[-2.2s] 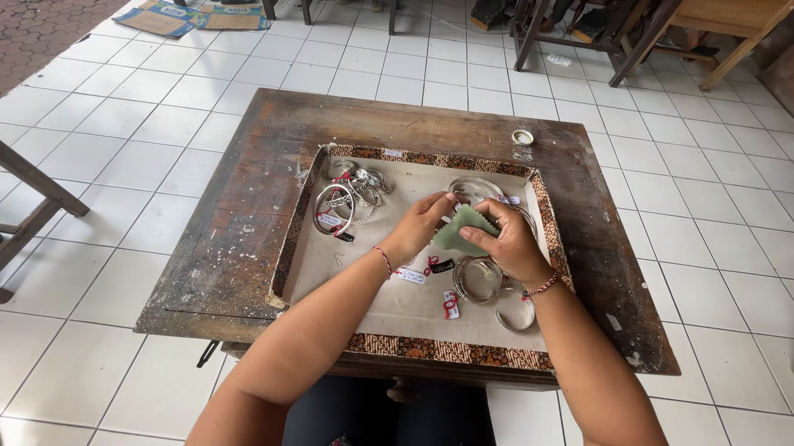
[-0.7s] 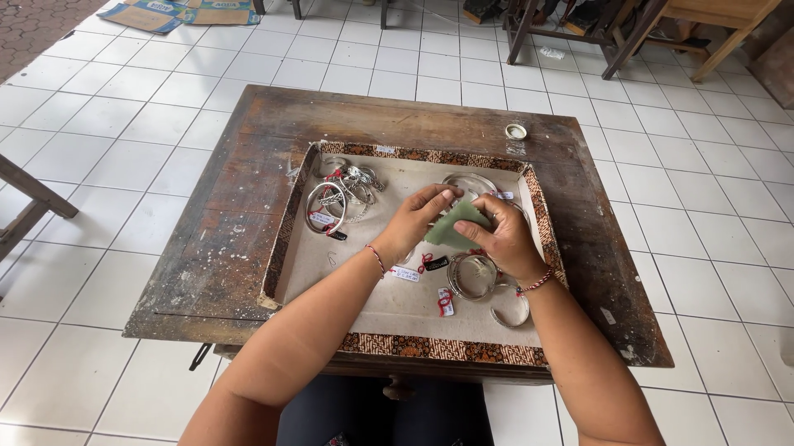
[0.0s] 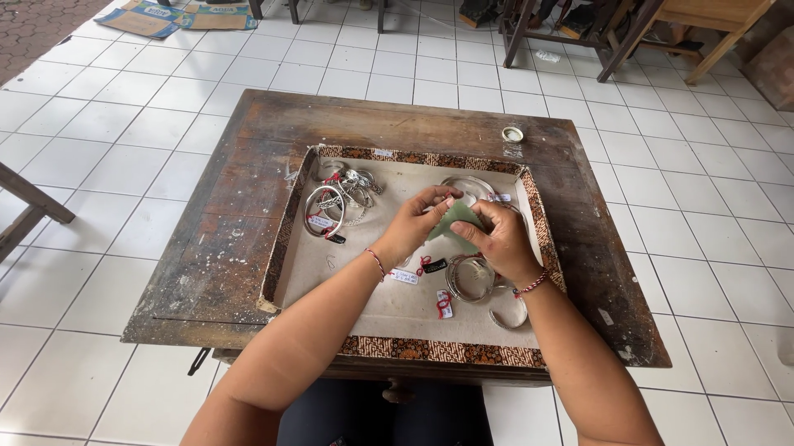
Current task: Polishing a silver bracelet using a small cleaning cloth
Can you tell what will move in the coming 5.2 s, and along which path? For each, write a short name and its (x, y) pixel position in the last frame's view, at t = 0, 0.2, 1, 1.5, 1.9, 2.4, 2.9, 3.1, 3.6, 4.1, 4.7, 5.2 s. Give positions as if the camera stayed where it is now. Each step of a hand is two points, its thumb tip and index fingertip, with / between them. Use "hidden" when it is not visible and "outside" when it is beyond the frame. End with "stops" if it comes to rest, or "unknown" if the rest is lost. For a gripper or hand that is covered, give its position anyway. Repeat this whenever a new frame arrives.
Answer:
green polishing cloth: (457, 223) (457, 230) (456, 229) (456, 230) (458, 229) (459, 230) (460, 230) (458, 235) (457, 237) (457, 238) (457, 238) (474, 215)
right hand: (455, 224)/(466, 229) (456, 220)/(467, 227) (458, 212)/(462, 224) (462, 220)/(466, 224) (461, 211)/(468, 226) (460, 212)/(461, 220) (460, 213)/(464, 222) (456, 229)/(465, 221) (453, 231)/(463, 224) (454, 220)/(461, 219) (454, 225)/(462, 218) (477, 199)/(468, 208)

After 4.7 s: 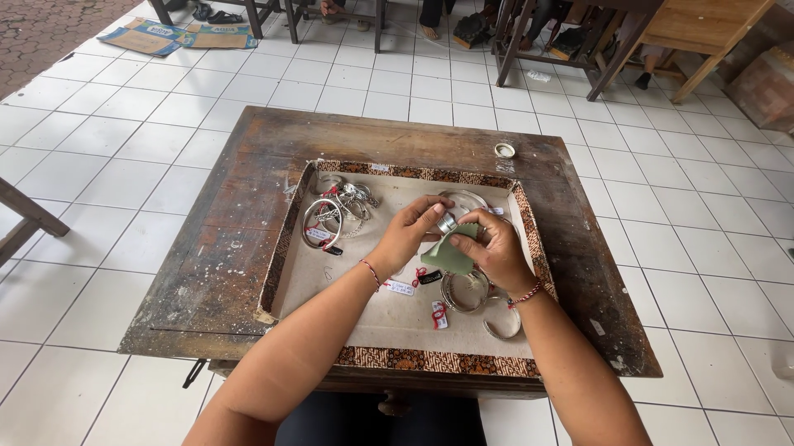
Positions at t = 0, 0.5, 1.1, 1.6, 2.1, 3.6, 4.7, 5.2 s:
green polishing cloth: (450, 249) (466, 227) (463, 228) (444, 220) (444, 227) (443, 226) (447, 222) (452, 225)
left hand: (442, 203)/(451, 202) (444, 207)/(451, 204) (438, 204)/(438, 202) (436, 208)/(437, 200) (434, 209)/(441, 208) (427, 211)/(437, 219) stops
right hand: (447, 237)/(455, 230) (469, 212)/(461, 221) (477, 217)/(462, 221) (444, 228)/(445, 233) (435, 219)/(453, 232) (444, 225)/(446, 244) (447, 227)/(451, 229) (446, 229)/(448, 230)

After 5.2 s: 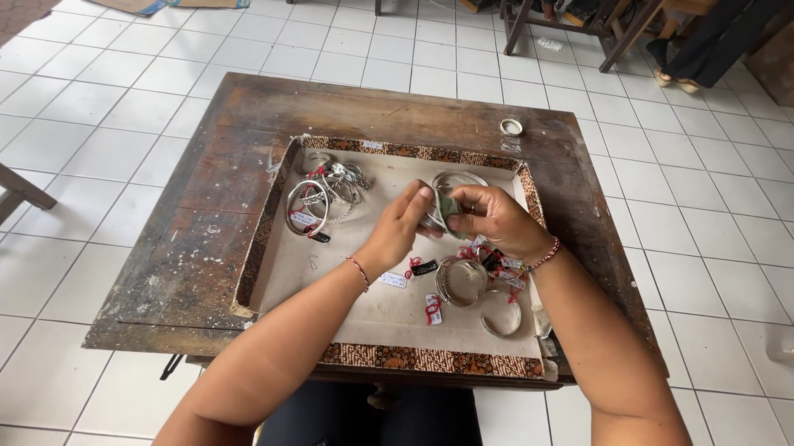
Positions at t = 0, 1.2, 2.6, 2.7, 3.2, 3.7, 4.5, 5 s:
left hand: (427, 191)/(437, 206) (441, 206)/(447, 212) (432, 198)/(441, 206) (440, 204)/(449, 206) (439, 204)/(444, 214) (438, 202)/(447, 193) (441, 199)/(444, 190) (442, 200)/(445, 201)
right hand: (443, 217)/(446, 217) (444, 213)/(460, 225) (445, 224)/(448, 219) (446, 216)/(449, 223) (446, 214)/(447, 222) (440, 211)/(450, 229) (439, 226)/(447, 222) (443, 208)/(455, 222)

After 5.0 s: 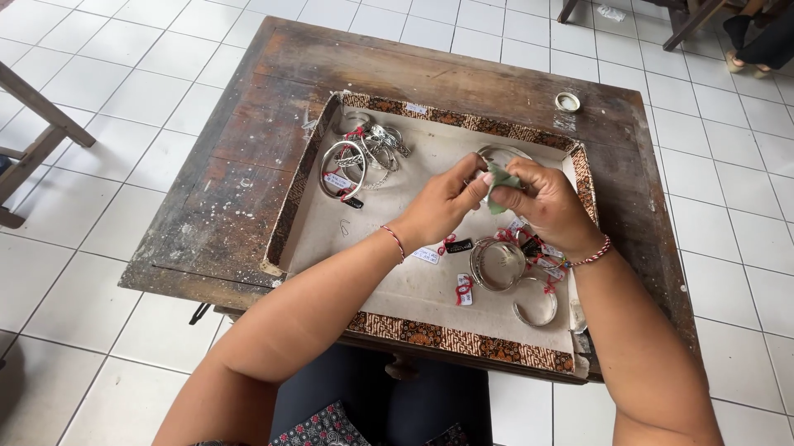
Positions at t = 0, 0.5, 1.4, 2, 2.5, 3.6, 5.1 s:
left hand: (490, 175)/(491, 176) (496, 178)/(496, 170) (473, 160)/(481, 180) (477, 163)/(481, 184) (485, 174)/(484, 188) (472, 152)/(490, 186) (479, 166)/(485, 181)
right hand: (491, 184)/(502, 200) (491, 193)/(498, 199) (487, 197)/(485, 192) (492, 190)/(490, 189) (482, 199)/(485, 201) (489, 196)/(487, 198) (475, 205)/(486, 201)

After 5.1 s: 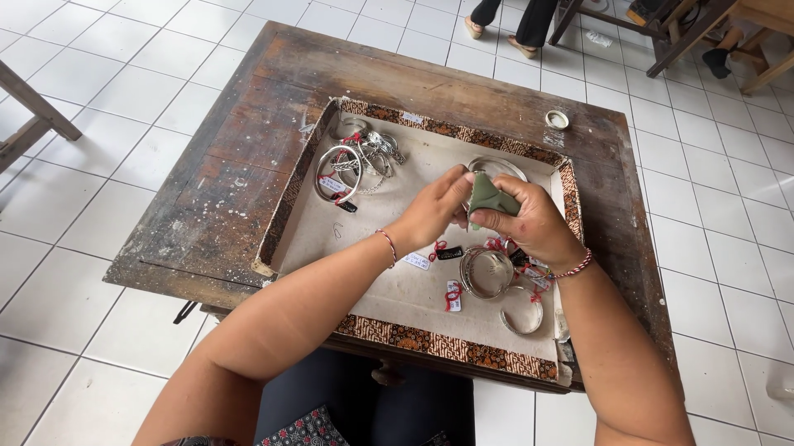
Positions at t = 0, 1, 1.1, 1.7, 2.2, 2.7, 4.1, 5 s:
green polishing cloth: (489, 198) (496, 202) (498, 202) (494, 201) (495, 203) (509, 185) (478, 211) (477, 212)
left hand: (473, 176)/(478, 191) (463, 160)/(483, 192) (461, 159)/(481, 189) (466, 163)/(478, 186) (473, 175)/(477, 193) (464, 159)/(466, 185) (476, 180)/(478, 191) (478, 181)/(479, 192)
right hand: (468, 213)/(479, 209) (476, 213)/(486, 213) (476, 213)/(485, 209) (480, 209)/(487, 201) (476, 213)/(487, 210) (491, 193)/(491, 171) (474, 203)/(464, 203) (471, 210)/(465, 210)

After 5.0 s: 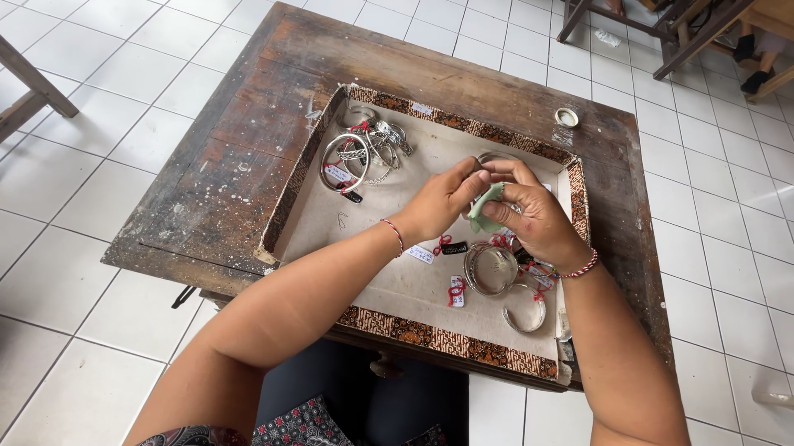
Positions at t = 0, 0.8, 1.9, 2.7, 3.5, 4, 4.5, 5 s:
wide silver cuff bracelet: (479, 192) (475, 180) (477, 185) (474, 173) (475, 190) (475, 194) (477, 189) (481, 189)
left hand: (488, 176)/(488, 188) (469, 152)/(482, 182) (476, 157)/(487, 176) (468, 145)/(483, 177) (482, 162)/(482, 187) (490, 167)/(498, 181) (490, 167)/(498, 178) (483, 162)/(495, 173)

